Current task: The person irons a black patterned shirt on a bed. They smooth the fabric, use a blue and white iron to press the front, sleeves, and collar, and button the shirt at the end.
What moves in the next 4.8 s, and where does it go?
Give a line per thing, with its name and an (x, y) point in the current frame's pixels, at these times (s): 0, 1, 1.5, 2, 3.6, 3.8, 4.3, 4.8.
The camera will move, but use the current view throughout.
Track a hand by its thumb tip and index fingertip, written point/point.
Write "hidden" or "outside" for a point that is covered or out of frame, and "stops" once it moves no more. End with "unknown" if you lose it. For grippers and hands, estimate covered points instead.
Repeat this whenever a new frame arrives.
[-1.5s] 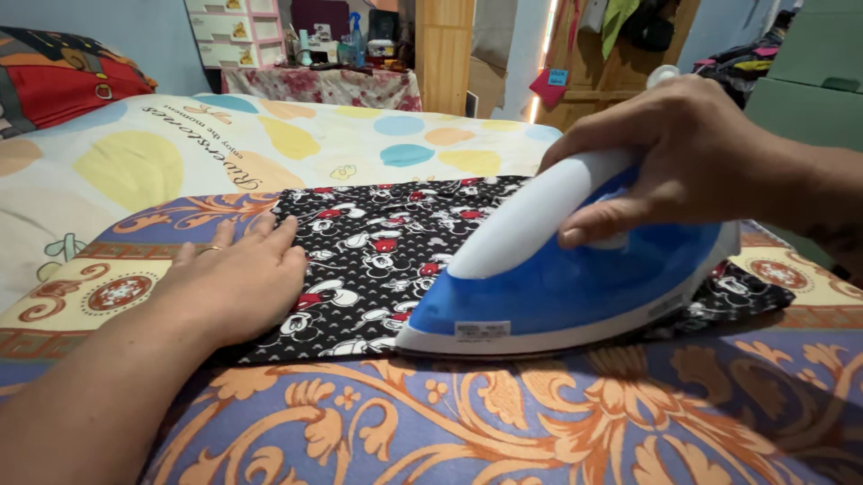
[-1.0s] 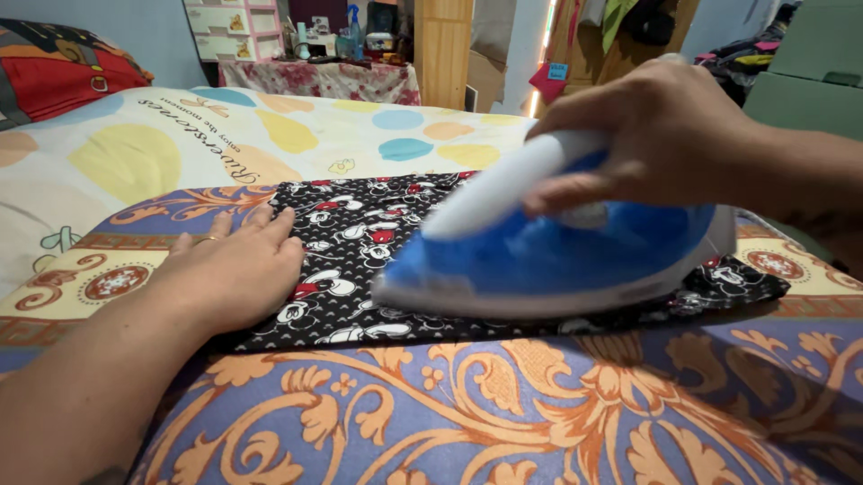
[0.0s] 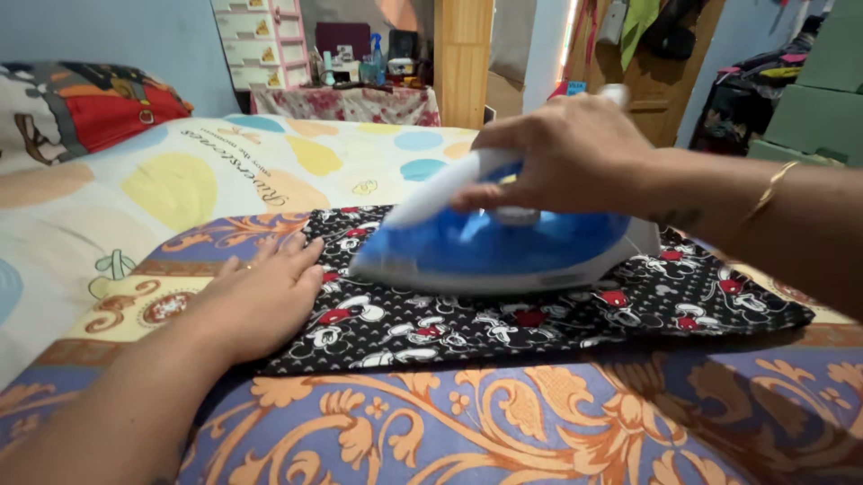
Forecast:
blue and white iron: (515, 229) (746, 210) (777, 195) stops
black Mickey Mouse patterned shirt: (485, 310) (485, 310) (512, 272) (489, 284) (477, 308) (484, 302) (491, 312) (507, 332)
left hand: (314, 271)/(310, 240) (313, 269)/(308, 245) (320, 267)/(294, 232) (210, 268)/(246, 254) (300, 268)/(302, 258) (302, 287)/(303, 276) (254, 330)/(249, 306) (307, 289)/(283, 245)
right hand: (463, 205)/(483, 159) (685, 166)/(743, 164) (682, 271)/(736, 301) (719, 267)/(701, 277) (674, 270)/(661, 247) (672, 286)/(662, 272) (782, 338)/(753, 316) unknown

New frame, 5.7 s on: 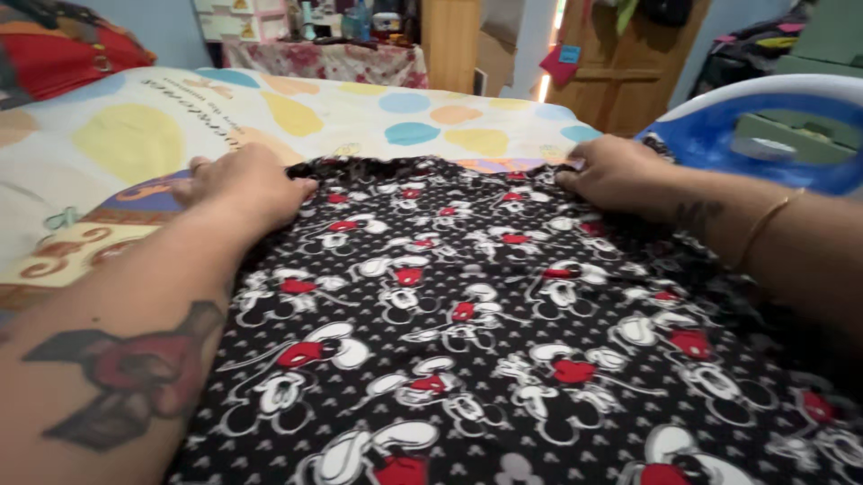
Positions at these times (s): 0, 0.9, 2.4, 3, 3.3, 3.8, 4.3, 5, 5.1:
black Mickey Mouse patterned shirt: (465, 310) (448, 320) (467, 293) (468, 304) (462, 299) (466, 301) (434, 282) (432, 277) (436, 275)
left hand: (305, 187)/(268, 173) (201, 187)/(196, 201) (133, 179)/(155, 178) (147, 186)/(94, 175) (275, 212)/(257, 191) (335, 208)/(294, 192) (658, 261)/(629, 226) (648, 256)/(609, 199) (648, 255)/(605, 192)
right hand: (563, 177)/(572, 159) (603, 227)/(617, 208) (611, 223)/(605, 205) (611, 224)/(605, 206) (614, 224)/(609, 206) (613, 223)/(622, 208) (636, 205)/(647, 183) (617, 157)/(606, 149) (627, 159)/(625, 144)

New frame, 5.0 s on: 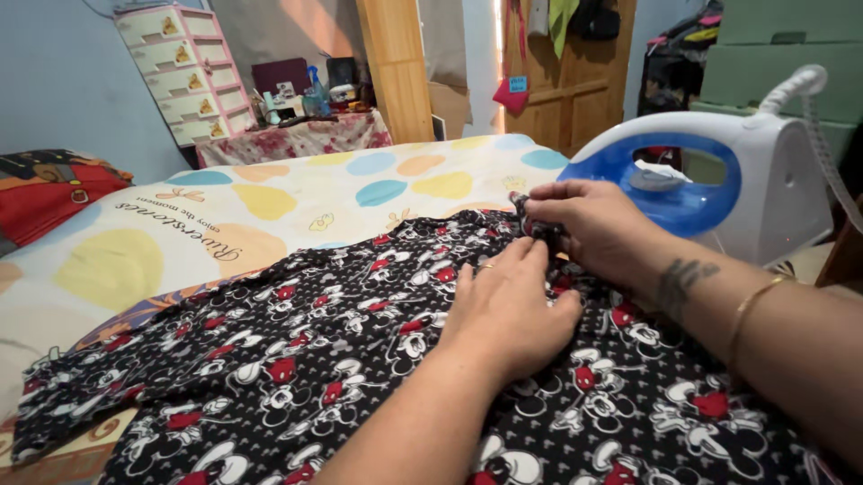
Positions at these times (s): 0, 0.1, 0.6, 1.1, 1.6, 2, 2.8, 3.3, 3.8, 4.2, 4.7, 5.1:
blue and white iron: (688, 182) (688, 182) (688, 182) (708, 179) (622, 207) (650, 220) (609, 218) (605, 221) (619, 228) (619, 227) (529, 305) (469, 252)
black Mickey Mouse patterned shirt: (391, 344) (395, 342) (392, 351) (368, 427) stops
left hand: (572, 294)/(535, 243) (572, 293)/(530, 237) (571, 280)/(545, 253) (574, 282)/(559, 261) (559, 248)/(528, 232) (471, 275)/(427, 246) (473, 280)/(419, 250) (469, 278)/(420, 249) (468, 278)/(418, 249) (450, 279)/(420, 265) (264, 302)/(261, 293) (327, 319)/(322, 297)
right hand: (539, 201)/(530, 194) (547, 202)/(544, 187) (580, 198)/(578, 180) (667, 139)/(658, 93) (571, 175)/(570, 127) (583, 172)/(571, 142) (554, 183)/(553, 150) (535, 191)/(544, 155) (549, 192)/(554, 156) (553, 182)/(558, 146) (462, 246)/(458, 194) (407, 219)/(411, 182)

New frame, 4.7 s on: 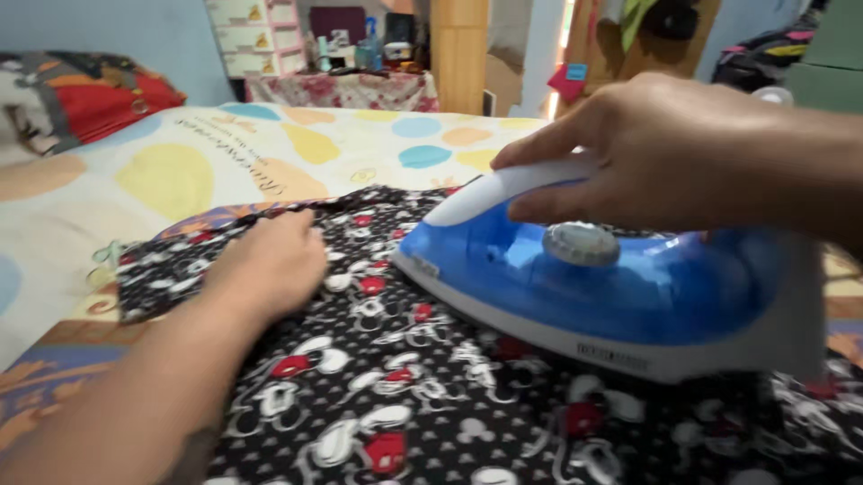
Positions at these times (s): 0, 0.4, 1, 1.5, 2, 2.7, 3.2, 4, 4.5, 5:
blue and white iron: (600, 276) (543, 214) (506, 213) (478, 223) (529, 271) (455, 234) (425, 228) (325, 236) (298, 243) (335, 241)
left hand: (319, 232)/(313, 224) (380, 259)/(373, 238) (324, 261)/(322, 247) (323, 261)/(322, 249) (316, 262)/(312, 232) (232, 263)/(236, 261) (235, 272)/(215, 242) (180, 289)/(127, 269) (256, 339)/(65, 295) (253, 340)/(68, 294)
right hand: (539, 205)/(537, 154) (481, 171)/(485, 137) (444, 180)/(444, 139) (419, 186)/(418, 146) (461, 216)/(462, 168) (388, 200)/(391, 155) (357, 197)/(355, 153) (255, 213)/(246, 170) (221, 221)/(216, 176) (264, 219)/(245, 175)

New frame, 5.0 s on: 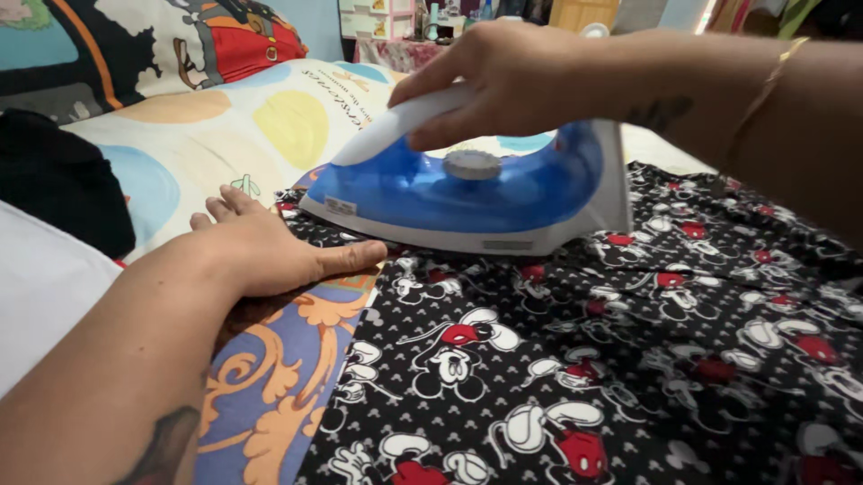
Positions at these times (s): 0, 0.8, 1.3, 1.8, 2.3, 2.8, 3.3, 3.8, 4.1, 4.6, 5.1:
blue and white iron: (472, 183) (671, 236) (591, 177) (616, 244) (741, 253) (751, 233) (749, 205) (803, 234) (807, 250) (757, 222) (745, 221)
left hand: (374, 266)/(227, 194) (288, 140)/(266, 143) (324, 167)/(288, 145) (327, 161)/(322, 130) (491, 232)/(465, 192) (514, 223)/(478, 188) (547, 215)/(489, 188) (492, 220)/(480, 185) stops
right hand: (416, 148)/(399, 105) (584, 170)/(585, 117) (530, 133)/(537, 94) (551, 185)/(547, 126) (655, 175)/(675, 115) (696, 162)/(704, 111) (728, 169)/(715, 98) (743, 150)/(759, 120) (720, 152)/(740, 130) (682, 145)/(704, 107) (683, 146)/(694, 106)

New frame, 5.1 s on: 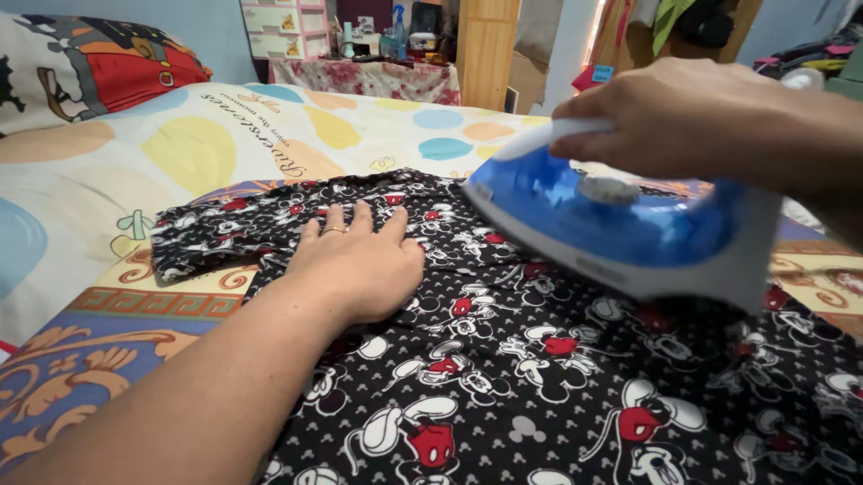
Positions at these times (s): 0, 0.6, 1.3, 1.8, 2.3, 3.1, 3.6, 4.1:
blue and white iron: (623, 218) (677, 297) (602, 191) (635, 246) (608, 207) (744, 190) (787, 214) (821, 217)
black Mickey Mouse patterned shirt: (485, 330) (485, 330) (485, 330) (485, 330) (485, 330) (485, 330) (485, 330) (502, 304)
right hand: (562, 157)/(570, 119) (617, 225)/(605, 170) (541, 151)/(551, 110) (558, 192)/(558, 145) (554, 151)/(556, 110) (696, 144)/(702, 111) (741, 157)/(765, 128) (758, 158)/(788, 160)

